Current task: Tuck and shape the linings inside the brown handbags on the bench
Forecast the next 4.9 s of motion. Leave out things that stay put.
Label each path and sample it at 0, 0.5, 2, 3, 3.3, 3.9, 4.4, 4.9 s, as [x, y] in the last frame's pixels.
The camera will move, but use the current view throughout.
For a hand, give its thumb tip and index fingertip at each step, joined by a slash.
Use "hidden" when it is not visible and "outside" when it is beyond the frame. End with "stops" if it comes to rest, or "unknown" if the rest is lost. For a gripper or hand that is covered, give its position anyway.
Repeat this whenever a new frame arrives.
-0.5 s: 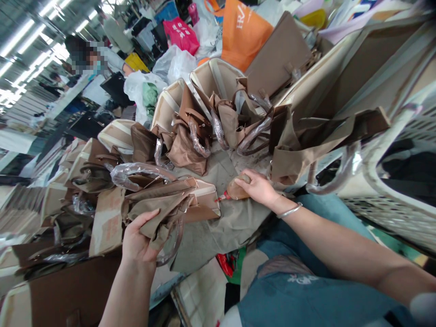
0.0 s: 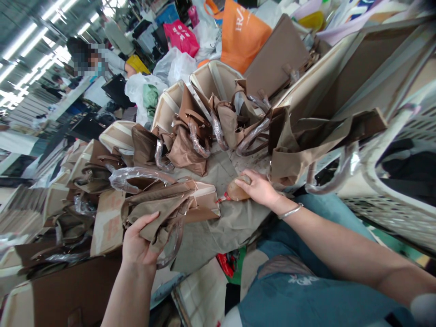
left hand: [159, 217]/[158, 210] [159, 218]/[157, 212] [160, 223]/[159, 214] [160, 222]/[159, 214] [159, 220]/[159, 214] [160, 222]/[159, 214] [161, 215]/[159, 210] [162, 207]/[161, 203]
right hand: [237, 181]/[240, 181] [239, 178]/[241, 175] [234, 189]/[237, 187] [236, 186]/[240, 185] [236, 190]/[240, 189] [237, 185]/[243, 186] [236, 183]/[240, 184] [238, 177]/[241, 176]

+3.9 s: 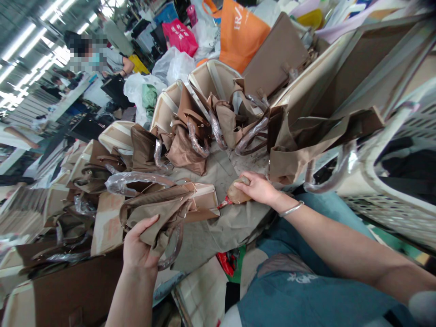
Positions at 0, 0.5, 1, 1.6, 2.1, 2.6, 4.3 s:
brown handbag with olive lining: [173, 210] [174, 205] [175, 202] [178, 197] [176, 198] hidden [181, 194]
glue squeeze bottle with red nozzle: [238, 192] [236, 190] [236, 184] [235, 183] [235, 185] [234, 181] [235, 181]
left hand: [159, 222]/[158, 213] [160, 214]/[158, 210] [162, 206]/[161, 203] [164, 199]/[162, 196] [164, 198]/[163, 194] unknown
right hand: [236, 184]/[242, 185] [235, 183]/[239, 183] [237, 177]/[240, 176] [236, 178]/[238, 179] [236, 178]/[239, 179] [237, 176]/[238, 177] [237, 175]/[238, 175]

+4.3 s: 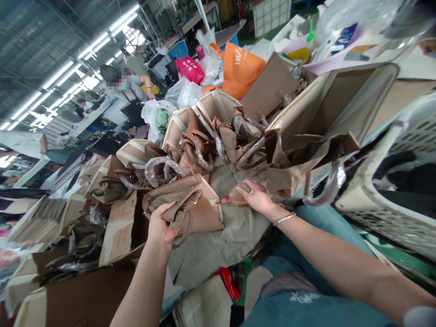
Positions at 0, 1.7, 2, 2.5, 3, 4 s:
glue squeeze bottle with red nozzle: [237, 193] [234, 191] [230, 181] [234, 185] [234, 192] [233, 177]
right hand: [239, 188]/[240, 187] [239, 189]/[239, 189] [235, 179]/[235, 180] [236, 181]/[237, 182] [234, 187]/[235, 188] [237, 172]/[237, 172]

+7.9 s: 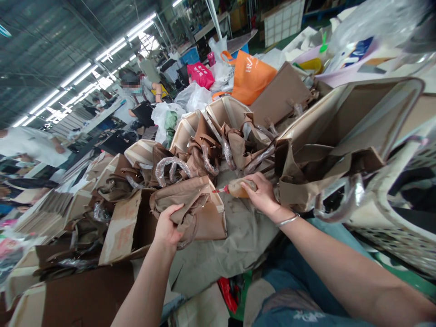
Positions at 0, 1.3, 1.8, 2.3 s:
brown handbag with olive lining: [191, 210] hidden hidden [164, 303]
glue squeeze bottle with red nozzle: [240, 188] [241, 209] [261, 226] [294, 254]
right hand: [243, 183]/[243, 182] [239, 201]/[244, 199] unknown

